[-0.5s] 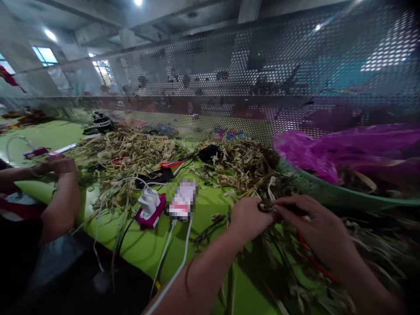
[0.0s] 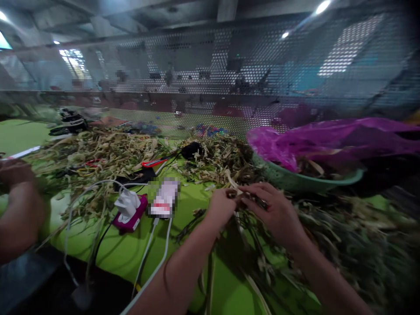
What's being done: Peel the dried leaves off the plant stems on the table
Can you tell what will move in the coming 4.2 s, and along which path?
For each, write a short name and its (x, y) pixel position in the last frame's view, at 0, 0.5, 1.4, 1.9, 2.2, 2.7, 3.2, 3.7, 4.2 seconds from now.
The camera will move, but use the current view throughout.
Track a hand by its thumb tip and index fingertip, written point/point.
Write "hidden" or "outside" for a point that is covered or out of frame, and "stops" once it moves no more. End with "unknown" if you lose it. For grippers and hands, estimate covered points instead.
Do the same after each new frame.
dried plant stem with pale leaves: (235, 193) (234, 195) (238, 190) (247, 193) (247, 194) (254, 197) (257, 202) (269, 212) (253, 196)
left hand: (248, 198)/(244, 199) (236, 184)/(232, 189) (240, 185)/(241, 190) (251, 190)/(245, 194) (250, 189)/(240, 194) (261, 197)/(259, 202) (265, 207)/(267, 209) (283, 232)/(278, 237) (252, 192)/(257, 197)
right hand: (247, 198)/(241, 192) (239, 205)/(235, 200) (247, 209)/(245, 210) (260, 189)/(257, 197) (262, 187)/(264, 199) (261, 190)/(258, 196) (268, 189)/(275, 171) (266, 191)/(267, 195) (266, 188)/(260, 197)

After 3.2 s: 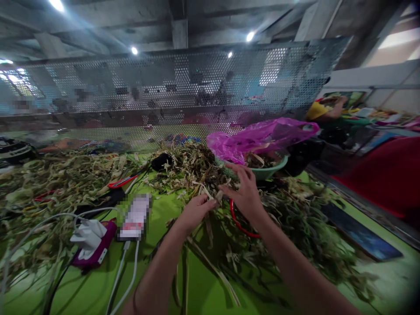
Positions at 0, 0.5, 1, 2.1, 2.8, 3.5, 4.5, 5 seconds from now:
dried plant stem with pale leaves: (213, 199) (223, 205) (210, 194) (206, 195) (213, 195) (205, 190) (202, 192) (202, 194)
left hand: (219, 201)/(222, 203) (234, 219)/(232, 225) (208, 190)/(215, 194) (206, 189)/(206, 192) (212, 193)/(217, 196) (203, 188)/(204, 188) (201, 187)/(204, 192) (199, 187)/(198, 192)
right hand: (221, 185)/(224, 169) (218, 187)/(221, 190) (217, 185)/(216, 194) (213, 191)/(216, 195) (216, 189)/(215, 191) (218, 185)/(220, 185) (208, 196)/(206, 197) (208, 194)/(211, 201)

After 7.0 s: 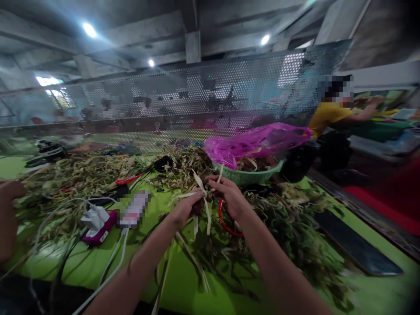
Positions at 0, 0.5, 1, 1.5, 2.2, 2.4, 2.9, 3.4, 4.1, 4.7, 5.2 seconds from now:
dried plant stem with pale leaves: (205, 194) (215, 191) (203, 190) (197, 188) (197, 187) (197, 190) (199, 193) (200, 189) stops
left hand: (205, 192)/(208, 196) (217, 193)/(217, 200) (199, 184)/(207, 190) (195, 184)/(196, 187) (197, 186)/(197, 187) (198, 188)/(196, 190) (202, 197)/(205, 198) (199, 188)/(201, 191) (199, 189)/(198, 189) (200, 190)/(202, 189) (198, 190)/(198, 188)
right hand: (209, 183)/(207, 181) (213, 181)/(216, 183) (211, 178)/(209, 182) (198, 191)/(200, 193) (201, 186)/(203, 186) (200, 189)/(203, 189) (199, 191)/(201, 192) (203, 185)/(209, 190) (200, 190)/(203, 191) (203, 188)/(206, 188) (201, 189)/(203, 191)

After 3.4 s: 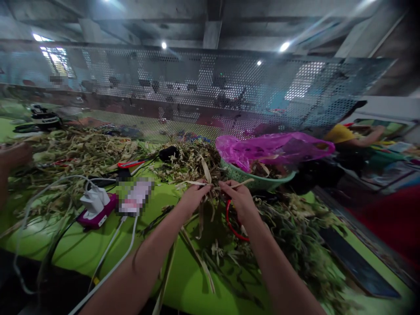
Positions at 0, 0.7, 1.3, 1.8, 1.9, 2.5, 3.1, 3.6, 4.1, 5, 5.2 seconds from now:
dried plant stem with pale leaves: (213, 187) (210, 188) (213, 188) (210, 187) (210, 187) (212, 187) (211, 186) (206, 185) stops
left hand: (212, 186)/(211, 188) (214, 187)/(210, 186) (213, 188)/(213, 187) (211, 187)/(210, 185) (210, 187)/(209, 186) (213, 188)/(215, 182) (210, 185)/(209, 184) (207, 181)/(208, 183) (206, 180)/(203, 186) (207, 186)/(203, 192) (209, 184)/(208, 189)
right hand: (219, 183)/(222, 189) (214, 188)/(216, 189) (218, 187)/(220, 187) (216, 187)/(216, 189) (217, 187)/(218, 188) (220, 183)/(219, 181) (216, 186)/(217, 180) (213, 185)/(214, 188) (211, 189)/(212, 191) (208, 195)/(206, 190) (215, 188)/(214, 185)

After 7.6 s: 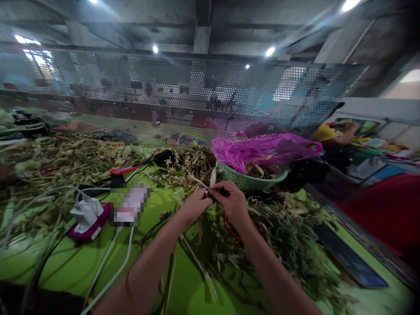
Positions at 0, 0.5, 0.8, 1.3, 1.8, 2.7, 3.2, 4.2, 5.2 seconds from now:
dried plant stem with pale leaves: (208, 192) (213, 192) (211, 192) (208, 193) (206, 196) (205, 195) (204, 196) (202, 192) (199, 190)
left hand: (212, 200)/(213, 200) (217, 198)/(218, 203) (214, 194)/(213, 199) (210, 195)/(206, 200) (208, 200)/(205, 205) (213, 203)/(212, 205) (212, 203)/(214, 204) (201, 181)/(207, 185) (201, 182)/(203, 187)
right hand: (212, 191)/(212, 190) (219, 184)/(218, 180) (224, 183)/(226, 185) (213, 192)/(215, 196) (212, 195)/(212, 198) (213, 195)/(208, 188) (209, 196)/(206, 196) (206, 196)/(204, 194) (205, 207)/(203, 208)

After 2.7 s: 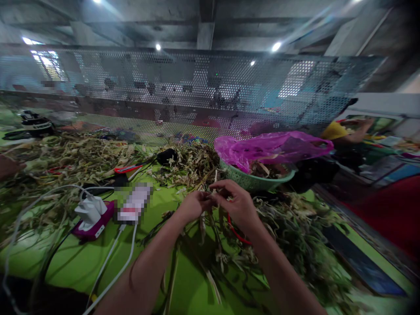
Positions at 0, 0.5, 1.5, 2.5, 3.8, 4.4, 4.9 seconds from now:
dried plant stem with pale leaves: (209, 195) (208, 196) (206, 192) (202, 189) (215, 196) (217, 197) (209, 189)
left hand: (217, 203)/(215, 206) (216, 203)/(217, 205) (204, 181)/(210, 185) (204, 182)/(206, 187) (224, 203)/(225, 205) (223, 211)/(222, 213) (206, 185)/(213, 188)
right hand: (216, 195)/(211, 188) (213, 196)/(210, 196) (210, 196)/(207, 193) (208, 207)/(206, 208) (222, 186)/(223, 189) (216, 191)/(219, 194) (222, 185)/(222, 185)

